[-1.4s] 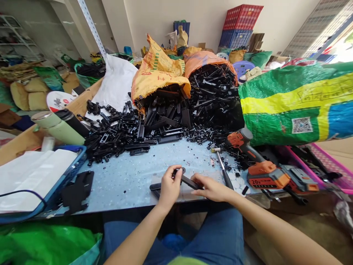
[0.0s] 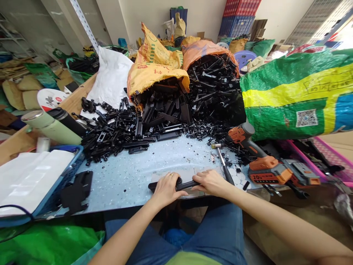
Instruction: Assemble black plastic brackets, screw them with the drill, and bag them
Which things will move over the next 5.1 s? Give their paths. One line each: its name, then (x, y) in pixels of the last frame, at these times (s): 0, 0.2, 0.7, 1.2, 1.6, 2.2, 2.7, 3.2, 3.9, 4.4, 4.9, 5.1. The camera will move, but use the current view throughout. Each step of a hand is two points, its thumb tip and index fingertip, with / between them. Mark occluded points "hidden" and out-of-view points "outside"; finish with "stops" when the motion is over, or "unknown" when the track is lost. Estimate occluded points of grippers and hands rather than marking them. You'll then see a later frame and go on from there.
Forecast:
black plastic bracket body: (165, 185) (176, 179) (176, 179) (176, 179) (172, 179) (174, 179) (173, 180) (175, 178) (165, 188) (169, 188) (181, 183) (162, 155)
black forked plastic arm: (190, 184) (196, 181) (200, 182) (200, 182) (201, 181) (201, 180) (201, 181) (195, 180) (185, 184) (191, 185) (192, 178) hidden
left hand: (189, 191)/(181, 177) (189, 153)/(189, 146) (182, 143)/(183, 143) (177, 161)/(177, 161) (156, 173)/(157, 177) (160, 176)/(159, 178) (188, 190)/(186, 174) (183, 189)/(179, 177) (166, 175)/(163, 187) (173, 178)/(167, 186) (176, 189)/(180, 166) (175, 156)/(168, 147)
right hand: (194, 188)/(198, 182) (198, 187)/(202, 181) (209, 143)/(208, 143) (195, 160)/(193, 159) (188, 176)/(185, 175) (188, 178)/(185, 175) (191, 188)/(187, 175) (194, 187)/(198, 178) (184, 180)/(187, 184) (193, 194)/(199, 186) (175, 158)/(168, 158) (173, 133)/(172, 128)

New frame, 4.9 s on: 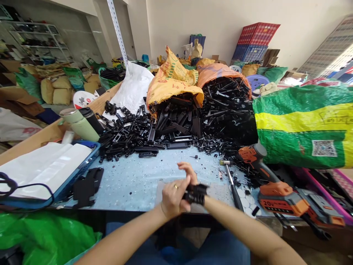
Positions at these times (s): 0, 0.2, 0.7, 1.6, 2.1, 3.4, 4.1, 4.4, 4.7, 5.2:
black plastic bracket body: (189, 195) (170, 163) (169, 160) stops
black plastic bracket body: hidden (181, 139) (182, 147) (188, 189) (193, 188) (178, 189) (171, 191) (171, 191) (169, 194) (178, 189)
black forked plastic arm: hidden hidden hidden hidden hidden hidden (206, 145) (197, 205) (196, 202) (200, 195)
left hand: (186, 199)/(190, 177) (184, 166)/(177, 156) (132, 136)/(128, 136) (175, 185)/(175, 175) (180, 187)/(183, 176) (177, 188)/(185, 186) (178, 193)/(182, 185) (185, 194)/(187, 187) (190, 208)/(186, 192) (200, 183)/(198, 175)
right hand: (184, 168)/(177, 167) (183, 143)/(183, 139) (185, 145)/(183, 143) (187, 194)/(184, 182) (191, 187)/(185, 174) (206, 114)/(209, 112) (207, 153)/(206, 149) (199, 210)/(203, 205) (195, 205)/(198, 200) (201, 195)/(204, 191)

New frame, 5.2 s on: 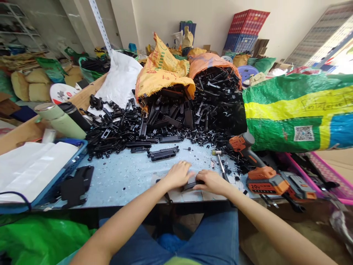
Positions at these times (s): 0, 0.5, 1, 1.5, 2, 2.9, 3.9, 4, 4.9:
black plastic bracket body: (172, 181) (173, 181) (172, 181) (172, 182) (173, 181) (178, 219) (161, 159) stops
black plastic bracket body: hidden hidden hidden hidden hidden hidden (170, 144) (169, 166) (159, 189)
black forked plastic arm: (193, 185) (198, 183) (198, 183) (197, 183) (198, 183) (205, 222) hidden hidden hidden
left hand: (193, 174)/(191, 166) (168, 160)/(169, 160) (158, 174)/(157, 172) (158, 176)/(156, 172) (161, 178)/(161, 176) (181, 199)/(180, 206) (135, 153)/(136, 149) (135, 153)/(135, 150) (158, 180)/(155, 179)
right hand: (194, 184)/(198, 181) (200, 152)/(199, 151) (188, 175)/(188, 174) (187, 181)/(183, 179) (189, 189)/(185, 178) (210, 224)/(205, 211) (174, 151)/(173, 145) (174, 168)/(171, 161) (160, 195)/(163, 192)

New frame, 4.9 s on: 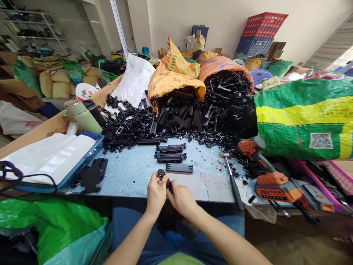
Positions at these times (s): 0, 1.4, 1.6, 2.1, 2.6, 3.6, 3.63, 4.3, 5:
black plastic bracket body: (168, 184) (178, 167) (179, 167) (183, 181) (176, 179) (176, 181) (176, 181) (188, 179) (188, 179)
black forked plastic arm: hidden hidden hidden hidden (204, 163) (202, 184) (202, 184) (208, 185) (209, 185)
left hand: (167, 175)/(165, 174) (172, 171)/(173, 162) (173, 169)/(173, 159) (179, 184)/(188, 178) (183, 181)/(187, 176) (192, 193)/(187, 179) (193, 193)/(187, 180) (203, 152)/(203, 147) (207, 149)/(206, 146)
right hand: (168, 189)/(171, 187) (180, 172)/(176, 159) (177, 174)/(176, 160) (213, 126)/(218, 122) (202, 166)/(200, 162) (198, 188)/(200, 185) (198, 188)/(200, 185) (203, 191)/(205, 186) (212, 145)/(211, 144)

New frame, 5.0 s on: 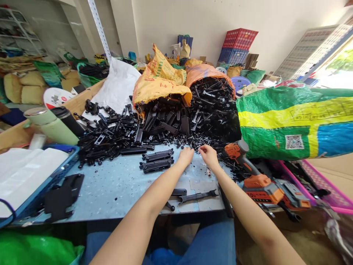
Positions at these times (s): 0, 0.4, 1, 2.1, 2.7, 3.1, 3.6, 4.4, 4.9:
black plastic bracket body: (176, 192) (176, 192) (168, 194) (168, 215) (156, 168) stops
black plastic bracket body: hidden hidden hidden hidden (166, 130) (188, 169) (183, 179) (177, 188) (170, 194)
black forked plastic arm: (199, 196) (199, 196) (196, 200) (180, 211) hidden hidden hidden hidden hidden
left hand: (195, 155)/(194, 151) (171, 163)/(171, 168) (158, 186)/(155, 179) (158, 212)/(172, 188) (153, 150)/(154, 148) (150, 144)/(152, 143) (166, 175)/(165, 177) (167, 178)/(171, 167) (166, 194)/(174, 182)
right hand: (199, 151)/(199, 150) (187, 188)/(188, 189) (185, 194)/(182, 191) (174, 182)/(164, 176) (164, 135)/(164, 134) (182, 178)/(181, 174) (179, 181)/(176, 172) (178, 181)/(175, 166) (188, 142)/(188, 138)

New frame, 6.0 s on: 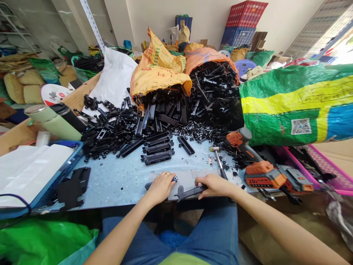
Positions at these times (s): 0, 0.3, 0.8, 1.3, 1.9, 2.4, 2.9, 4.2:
black plastic bracket body: (161, 183) (161, 184) (160, 184) (166, 179) (172, 178) (170, 178) (170, 179) (175, 180)
black forked plastic arm: (191, 192) (188, 186) (186, 188) (192, 181) (195, 181) (195, 181) (195, 181) (184, 177)
left hand: (174, 182)/(177, 176) (177, 184)/(177, 177) (180, 194)/(176, 178) (186, 180)/(182, 169) (175, 151)/(174, 154) (157, 172)/(155, 177) (157, 174)/(151, 169) (178, 194)/(176, 172)
right hand: (199, 197)/(197, 187) (192, 193)/(196, 186) (192, 190)/(195, 185) (196, 187)/(199, 181) (201, 135)/(200, 134) (198, 137)/(197, 135) (185, 173)/(186, 172) (174, 158)/(173, 155)

